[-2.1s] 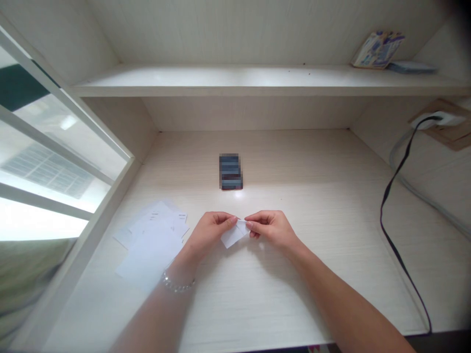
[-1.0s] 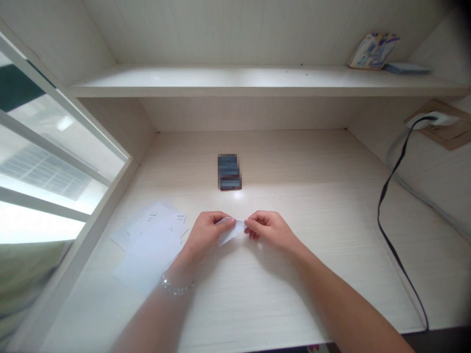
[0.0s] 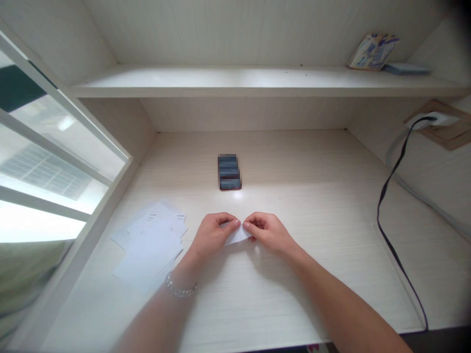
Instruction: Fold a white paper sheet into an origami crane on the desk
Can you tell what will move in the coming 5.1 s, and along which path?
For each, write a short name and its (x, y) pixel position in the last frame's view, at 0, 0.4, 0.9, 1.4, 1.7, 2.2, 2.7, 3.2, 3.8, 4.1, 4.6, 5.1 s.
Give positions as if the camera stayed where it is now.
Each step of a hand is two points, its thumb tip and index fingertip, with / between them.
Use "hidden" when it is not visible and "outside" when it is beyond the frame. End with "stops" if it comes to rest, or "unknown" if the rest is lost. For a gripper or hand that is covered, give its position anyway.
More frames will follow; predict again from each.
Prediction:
small folded white origami paper: (238, 235) (235, 228) (236, 231) (241, 237) (236, 230) (238, 228) (225, 218) (237, 237) (242, 226) (238, 232) (235, 230) (228, 221)
left hand: (238, 222)/(240, 228) (231, 215)/(232, 221) (238, 219)/(238, 223) (242, 226)/(244, 230) (235, 220)/(235, 223) (237, 219)/(237, 221) (224, 210)/(224, 210) (238, 223)/(240, 227) (232, 217)/(235, 220) (239, 218)/(240, 224) (236, 217)/(237, 222) (228, 213)/(229, 215)
right hand: (247, 225)/(246, 231) (253, 222)/(253, 230) (250, 225)/(249, 231) (250, 229)/(247, 235) (256, 232)/(253, 235) (253, 222)/(249, 225) (259, 218)/(256, 222) (249, 219)/(248, 224) (260, 210)/(259, 215) (247, 220)/(249, 227) (242, 228)/(244, 234) (245, 229)/(247, 237)

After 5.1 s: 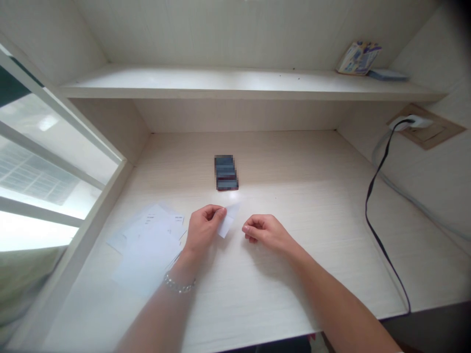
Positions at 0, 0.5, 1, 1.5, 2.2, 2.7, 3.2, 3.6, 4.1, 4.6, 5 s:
small folded white origami paper: (228, 221) (239, 227) (239, 224) (242, 228) (240, 235) (238, 232) (237, 233) (237, 234) (237, 233) (237, 231) (237, 227)
left hand: (228, 212)/(229, 215) (241, 215)/(241, 219) (230, 213)/(233, 209) (238, 223)/(241, 219) (238, 225)/(242, 223) (235, 220)/(238, 215) (238, 219)/(238, 213) (238, 219)/(239, 213) (239, 221)/(239, 213) (238, 219)/(235, 211) (239, 219)/(237, 209)
right hand: (245, 228)/(247, 235) (249, 213)/(250, 217) (251, 216)/(251, 219) (253, 215)/(248, 218) (247, 224)/(242, 224) (244, 225)/(243, 222) stops

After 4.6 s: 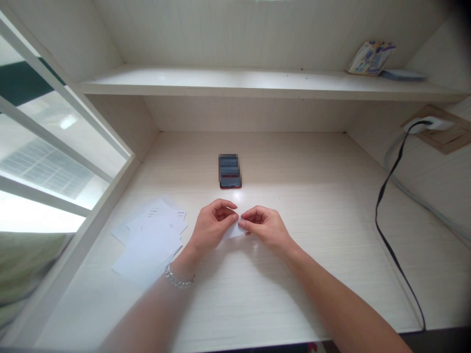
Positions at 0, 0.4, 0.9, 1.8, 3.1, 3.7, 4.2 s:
small folded white origami paper: (236, 228) (237, 224) stops
left hand: (238, 216)/(236, 209) (239, 216)/(238, 207) (240, 217)/(239, 210) (240, 217)/(239, 212) (240, 219)/(240, 214) (239, 214)/(240, 218) (237, 213)/(237, 217)
right hand: (241, 224)/(242, 221) (243, 222)/(243, 218) (245, 219)/(247, 216) (245, 223)/(247, 217) (244, 219)/(242, 218) (249, 214)/(244, 215) (246, 213)/(244, 226)

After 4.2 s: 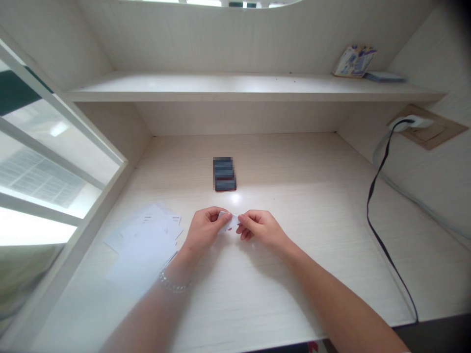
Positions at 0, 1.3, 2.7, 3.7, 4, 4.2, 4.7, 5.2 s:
small folded white origami paper: (231, 224) (231, 232) (231, 221) (244, 233) (243, 234) (243, 228) (234, 224) (230, 219)
left hand: (232, 216)/(232, 220) (235, 218)/(238, 227) (228, 212)/(230, 214) (228, 231)/(239, 226) (230, 228)/(237, 224) (230, 223)/(235, 217) (232, 216)/(233, 218) (224, 209)/(224, 212)
right hand: (241, 216)/(239, 228) (241, 223)/(242, 228) (244, 216)/(244, 218) (250, 217)/(252, 221) (248, 218)/(250, 221) (249, 213)/(252, 216) (242, 221)/(241, 223) (248, 225)/(247, 226)

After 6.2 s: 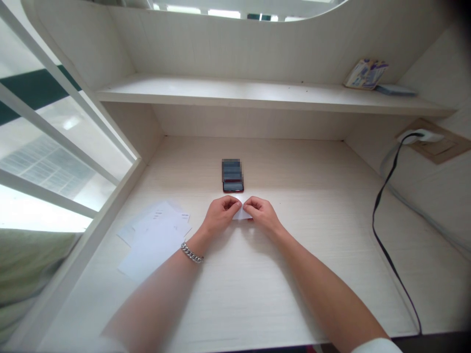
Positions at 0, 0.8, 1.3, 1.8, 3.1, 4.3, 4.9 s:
small folded white origami paper: (241, 211) (237, 205) (235, 196) stops
loose stack of white paper sheets: (155, 240) (155, 240) (155, 240) (154, 237) (171, 201) stops
left hand: (240, 205)/(241, 207) (232, 206)/(235, 200) (229, 197)/(231, 192) (181, 227)/(167, 208) (186, 200)/(180, 191) (231, 192)/(232, 195) (232, 190)/(232, 194)
right hand: (246, 208)/(245, 211) (241, 200)/(242, 205) (241, 192)/(240, 197) (242, 193)/(241, 197) (239, 190)/(238, 194) (242, 199)/(241, 202) (241, 197)/(241, 201)

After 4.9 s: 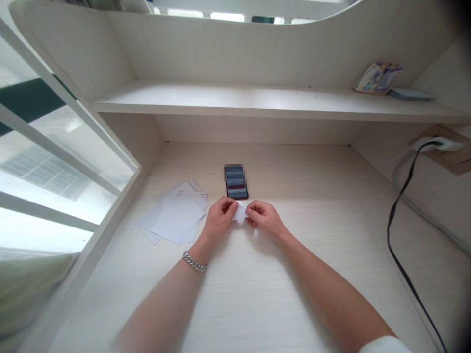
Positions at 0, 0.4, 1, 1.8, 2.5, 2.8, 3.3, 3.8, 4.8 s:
small folded white origami paper: (240, 213) (239, 212) (243, 217) (240, 214) (244, 211) (244, 210) (244, 209) (247, 211) (247, 220)
left hand: (238, 204)/(238, 207) (237, 204)/(237, 207) (241, 208)/(240, 211) (234, 206)/(235, 205) (240, 208)/(237, 204) (238, 208)/(236, 203) (238, 208)/(237, 203) (241, 207)/(240, 203) (245, 211)/(247, 207)

